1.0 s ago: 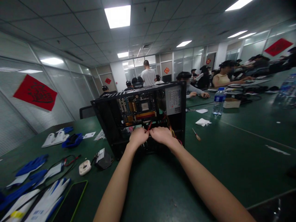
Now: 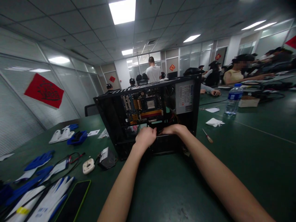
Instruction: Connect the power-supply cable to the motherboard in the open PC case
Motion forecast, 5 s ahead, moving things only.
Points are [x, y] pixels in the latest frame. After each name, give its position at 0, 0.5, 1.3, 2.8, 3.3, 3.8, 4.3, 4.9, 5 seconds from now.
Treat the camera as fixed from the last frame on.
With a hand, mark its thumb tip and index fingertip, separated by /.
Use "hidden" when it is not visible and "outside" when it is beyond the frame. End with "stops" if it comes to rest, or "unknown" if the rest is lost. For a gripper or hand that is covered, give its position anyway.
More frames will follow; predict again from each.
multicolored power-supply cable bundle with connector: [158, 133] [154, 118] [161, 135] [149, 123] [152, 121] stops
left hand: [156, 128]/[153, 135] [154, 120]/[153, 128] [158, 128]/[151, 135] [143, 112]/[144, 113] [147, 110]/[148, 119] [146, 110]/[148, 121] [147, 114]/[149, 122] stops
right hand: [158, 135]/[161, 137] [154, 107]/[153, 114] [171, 134]/[168, 134] [143, 122]/[146, 125] [149, 116]/[150, 119] [151, 118]/[150, 118] [153, 113]/[152, 121] stops

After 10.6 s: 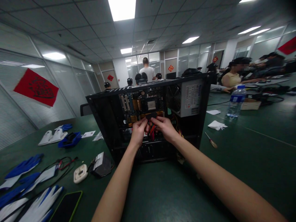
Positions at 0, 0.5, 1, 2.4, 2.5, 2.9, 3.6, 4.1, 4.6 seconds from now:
left hand: [149, 118]/[148, 129] [149, 119]/[149, 120] [148, 119]/[147, 121] [150, 118]/[148, 122] stops

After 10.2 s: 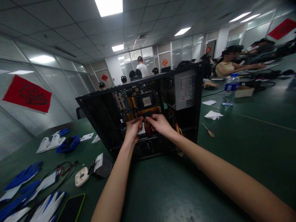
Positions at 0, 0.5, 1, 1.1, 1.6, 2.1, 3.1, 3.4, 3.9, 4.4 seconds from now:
multicolored power-supply cable bundle with connector: [147, 126] [147, 125] [148, 125] [149, 124] [151, 124] [153, 127] stops
left hand: [145, 117]/[143, 121] [145, 116]/[143, 121] [147, 115]/[145, 121] [148, 114]/[147, 120] [149, 118]/[151, 123] [151, 124]/[152, 132] [147, 122]/[148, 126] [148, 122]/[149, 125] [149, 124]/[150, 130] [149, 123]/[149, 127]
right hand: [145, 118]/[149, 124] [145, 117]/[148, 123] [145, 116]/[148, 122] [146, 115]/[149, 121] [148, 114]/[149, 121] [153, 121]/[156, 127] [151, 120]/[153, 127] [151, 120]/[153, 127] [152, 119]/[155, 126] [153, 122]/[153, 123]

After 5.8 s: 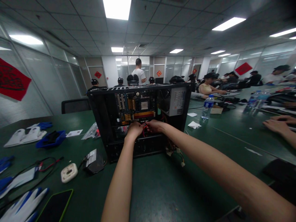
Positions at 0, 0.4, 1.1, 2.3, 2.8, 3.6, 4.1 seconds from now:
multicolored power-supply cable bundle with connector: [146, 128] [148, 129] [147, 130] [147, 128] [148, 129] [146, 126] [153, 124]
left hand: [143, 125]/[143, 130] [142, 124]/[141, 125] [144, 125]/[144, 130] [150, 121]/[146, 129] [150, 123]/[148, 131] [142, 116]/[141, 118] [149, 120]/[150, 122]
right hand: [145, 122]/[146, 126] [152, 124]/[151, 127] [150, 124]/[150, 126] [148, 125]/[147, 127] [149, 125]/[148, 128] [145, 120]/[145, 124] [148, 109]/[150, 118]

